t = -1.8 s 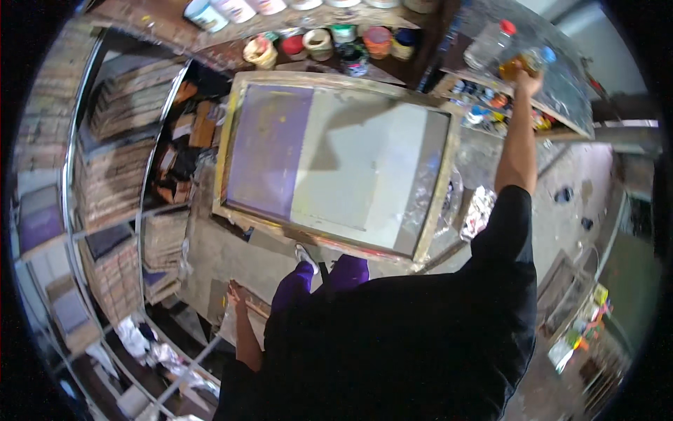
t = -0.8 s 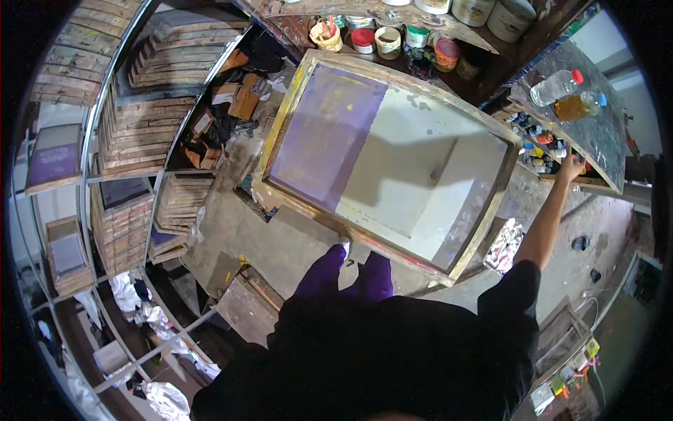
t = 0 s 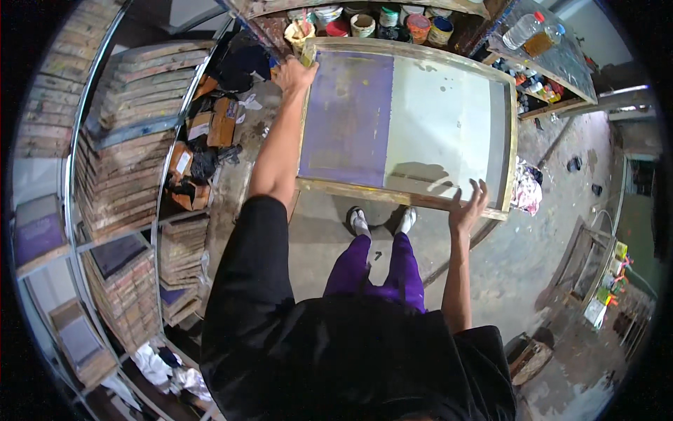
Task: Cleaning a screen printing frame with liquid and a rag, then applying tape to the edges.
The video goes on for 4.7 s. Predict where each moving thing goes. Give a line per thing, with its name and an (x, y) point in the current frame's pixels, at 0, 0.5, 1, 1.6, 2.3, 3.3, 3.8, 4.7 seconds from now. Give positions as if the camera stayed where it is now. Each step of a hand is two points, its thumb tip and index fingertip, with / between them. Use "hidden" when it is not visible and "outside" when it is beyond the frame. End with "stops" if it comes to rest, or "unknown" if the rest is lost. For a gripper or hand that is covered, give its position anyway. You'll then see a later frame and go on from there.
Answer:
wooden screen printing frame: (406, 124) (401, 124) (397, 124) (424, 130) stops
small white rag: hidden hidden hidden hidden hidden (517, 201) (440, 199) (309, 106)
left hand: (314, 65)/(295, 61) (311, 63)/(296, 58) (308, 61)/(292, 50) (265, 200)/(258, 197) (352, 269)/(342, 265) (408, 270)/(404, 267) (437, 218)/(438, 209) (288, 191)/(281, 186)
right hand: (464, 191)/(475, 180) (448, 186)/(461, 176) (447, 188)/(461, 177) (489, 220)/(492, 218) (470, 154)/(470, 154) (520, 209)/(519, 200) (448, 219)/(444, 200) (323, 110)/(312, 100)

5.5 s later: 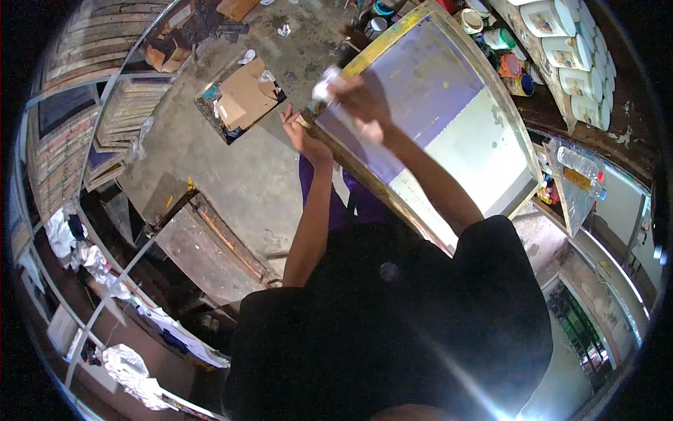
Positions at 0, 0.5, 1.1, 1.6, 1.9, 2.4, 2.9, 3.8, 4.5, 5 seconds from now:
wooden screen printing frame: (431, 128) (439, 124) (434, 123) (436, 122) (447, 122) (433, 128) (434, 126) (441, 132) stops
small white rag: (328, 84) (366, 47) (316, 93) (390, 25) (390, 33) (424, 0) (390, 21) (488, 67) (523, 129) (436, 48)
left hand: (300, 121)/(307, 112) (295, 117)/(307, 109) (299, 115)/(301, 111) (313, 109)/(304, 112) (317, 106)/(310, 110) (305, 113)/(299, 109) (298, 117)/(298, 114) (308, 112)/(293, 114) stops
right hand: (350, 82)/(347, 59) (354, 86)/(346, 73) (359, 77)/(352, 62) (386, 58)/(381, 41) (389, 58)/(383, 44) (420, 39)/(419, 20) (405, 38)/(402, 15) (477, 90)/(487, 74) (499, 138)/(516, 126) (429, 76)/(434, 56)

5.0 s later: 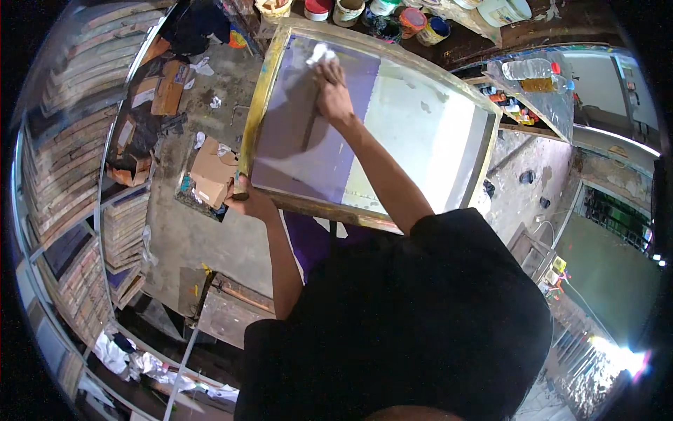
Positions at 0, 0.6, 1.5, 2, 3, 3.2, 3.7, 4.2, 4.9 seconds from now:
wooden screen printing frame: (370, 128) (355, 132) (362, 141) (370, 148) (364, 153) (362, 150) (361, 149) (364, 149) (369, 143)
small white rag: (321, 55) (257, 160) (317, 198) (362, 215) (405, 220) (329, 196) (340, 192) (312, 190) (271, 196)
left hand: (243, 177)/(235, 185) (230, 198)/(230, 178) (236, 183)/(236, 184) (234, 181)/(236, 186) (255, 164)/(238, 164) (258, 164)/(239, 164) (254, 165)/(237, 166) (238, 172)/(234, 165) (216, 182)/(227, 165)
right hand: (330, 83)/(323, 64) (275, 180)/(255, 167) (331, 212)/(309, 205) (368, 237)/(350, 222) (394, 231)/(394, 217) (316, 209)/(314, 199) (326, 216)/(319, 204) (319, 219)/(304, 205) (289, 214)/(273, 195)

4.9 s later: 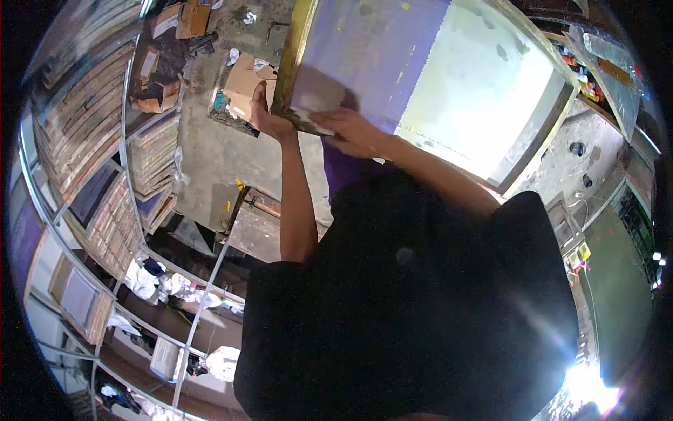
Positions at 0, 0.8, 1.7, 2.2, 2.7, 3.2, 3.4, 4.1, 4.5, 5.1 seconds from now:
wooden screen printing frame: (431, 72) (433, 72) (436, 72) (415, 78) (410, 84) (406, 76) (410, 73) (413, 68) (411, 66) (416, 68)
small white rag: (313, 119) (373, 130) (321, 14) (296, 95) (315, 35) (310, 30) (314, 16) (311, 25) (313, 0) outside
left hand: (249, 105)/(262, 85) (255, 97)/(273, 82) (273, 90)/(281, 79) (313, 13)/outside (309, 2)/outside outside (292, 1)/outside stops
right hand: (332, 141)/(316, 118) (377, 147)/(363, 129) (327, 25)/(327, 18) (297, 103)/(307, 87) (298, 58)/(313, 37) (297, 55)/(311, 28) (301, 37)/(316, 16) (309, 28)/(320, 10) (307, 10)/outside (316, 1)/outside

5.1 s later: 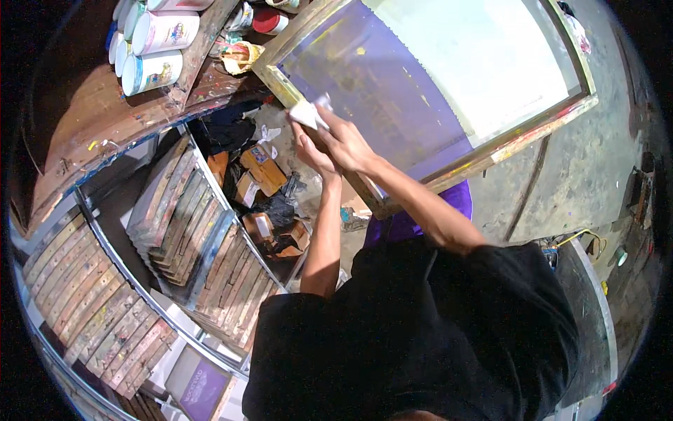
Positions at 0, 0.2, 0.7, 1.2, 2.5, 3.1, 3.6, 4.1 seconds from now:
small white rag: (309, 112) (288, 75) (359, 160) (321, 125) (329, 123) (322, 111) (337, 135) (385, 122)
right hand: (316, 121)/(317, 109) (302, 97)/(300, 83) (357, 177)/(355, 153) (333, 142)/(330, 117) (337, 144)/(325, 121) (335, 134)/(327, 99) (342, 144)/(335, 103) (383, 129)/(378, 101)

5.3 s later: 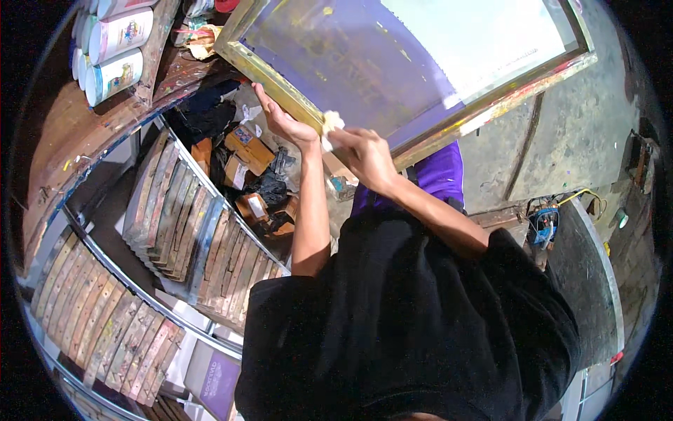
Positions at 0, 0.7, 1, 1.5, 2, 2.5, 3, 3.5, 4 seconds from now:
small white rag: (331, 128) (312, 117) (320, 122) (326, 129) (329, 128) (333, 102) (324, 112) (333, 122) (311, 111)
right hand: (340, 139)/(327, 125) (329, 132)/(318, 109) (339, 133)/(330, 99) (344, 137)/(340, 93) (343, 134)/(335, 88) (347, 112)/(342, 82) (329, 137)/(326, 117) (342, 137)/(330, 113) (335, 129)/(331, 90)

